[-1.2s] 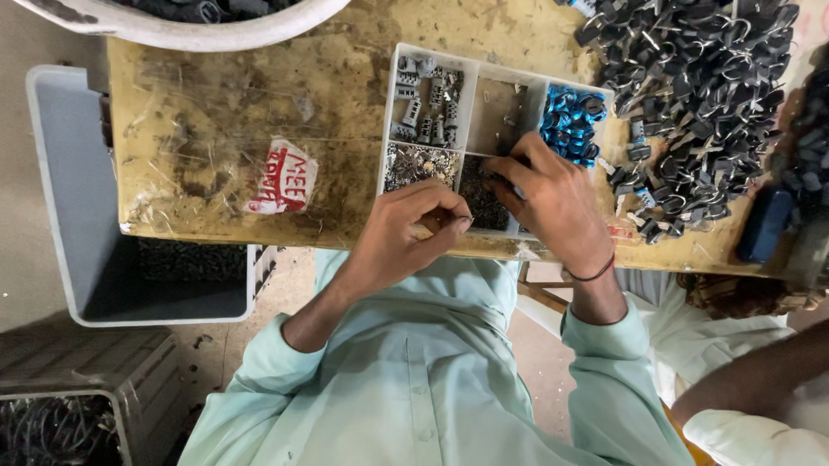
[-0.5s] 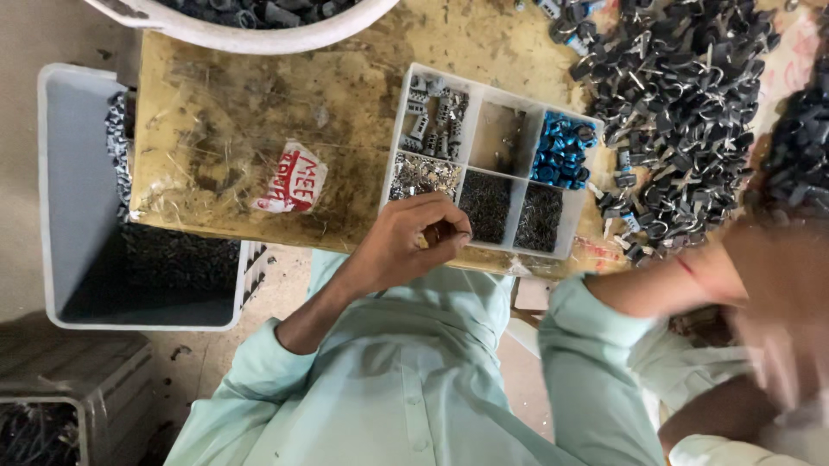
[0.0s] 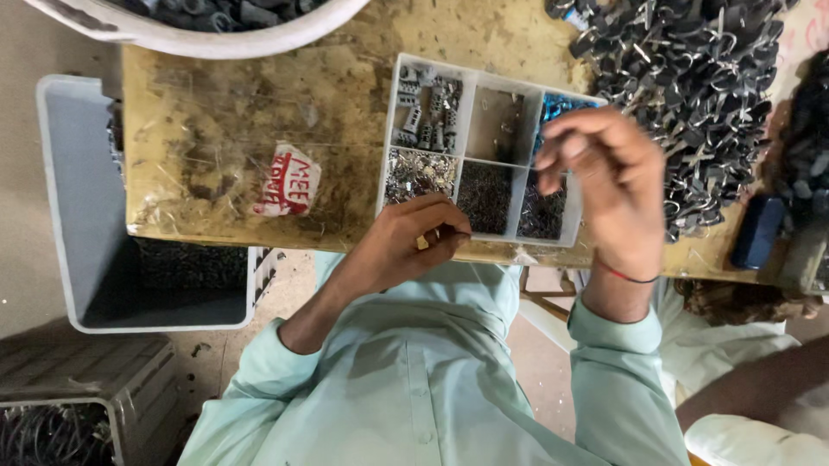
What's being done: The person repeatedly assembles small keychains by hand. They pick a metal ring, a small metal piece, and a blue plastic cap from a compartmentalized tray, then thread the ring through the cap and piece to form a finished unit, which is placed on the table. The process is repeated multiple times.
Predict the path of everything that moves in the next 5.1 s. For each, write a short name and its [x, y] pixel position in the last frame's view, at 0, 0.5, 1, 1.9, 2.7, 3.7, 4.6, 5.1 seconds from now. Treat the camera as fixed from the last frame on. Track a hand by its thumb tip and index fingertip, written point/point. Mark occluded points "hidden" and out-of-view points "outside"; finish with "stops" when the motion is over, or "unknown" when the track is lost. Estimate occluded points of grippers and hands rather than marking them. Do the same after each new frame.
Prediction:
small metal ring: [464, 234] [465, 238] [466, 239] [462, 233] [461, 218] [458, 213] [466, 224] [451, 216]
small grey cylindrical metal piece: hidden hidden hidden hidden hidden [496, 166] [475, 219] [490, 164]
left hand: [457, 241]/[462, 229] [462, 247]/[464, 234] [465, 246]/[465, 232] [461, 238]/[461, 228] [457, 224]/[459, 220] [451, 216]/[456, 208] [461, 224]/[457, 227] [444, 216]/[451, 214]
right hand: [560, 137]/[544, 133] [456, 130]/[468, 110] [457, 148]/[473, 133] outside [550, 183]/[546, 168] [500, 154]/[503, 145] [502, 234]/[473, 211] [494, 170]/[488, 140]

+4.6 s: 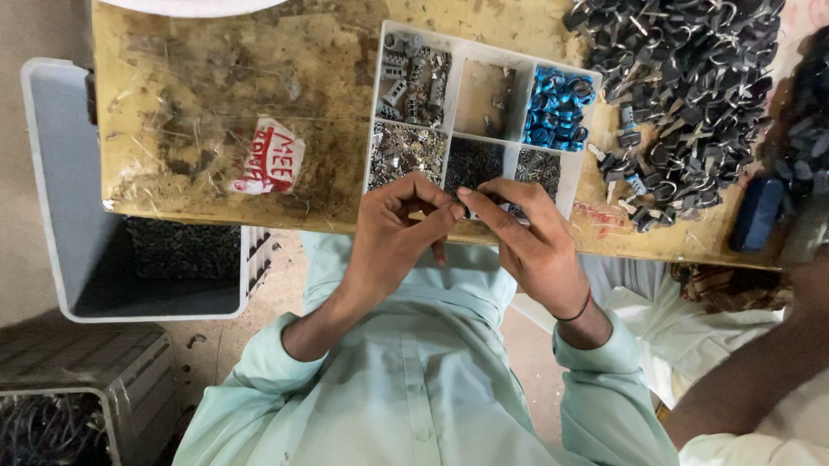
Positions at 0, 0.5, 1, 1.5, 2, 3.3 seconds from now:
small metal ring: [460, 208] [445, 201] [428, 200] [461, 224] [468, 226] [458, 216]
small grey cylindrical metal piece: [469, 203] [484, 146] hidden hidden hidden hidden
left hand: [455, 209]/[451, 212] [437, 201]/[445, 199] [422, 201]/[428, 200] [454, 228]/[458, 224] [460, 229]/[465, 226] [454, 218]/[453, 218]
right hand: [497, 219]/[467, 194] [488, 152]/[482, 121] [538, 208]/[544, 194] [519, 221]/[526, 214] [476, 235]/[487, 230] [444, 109]/[444, 95]

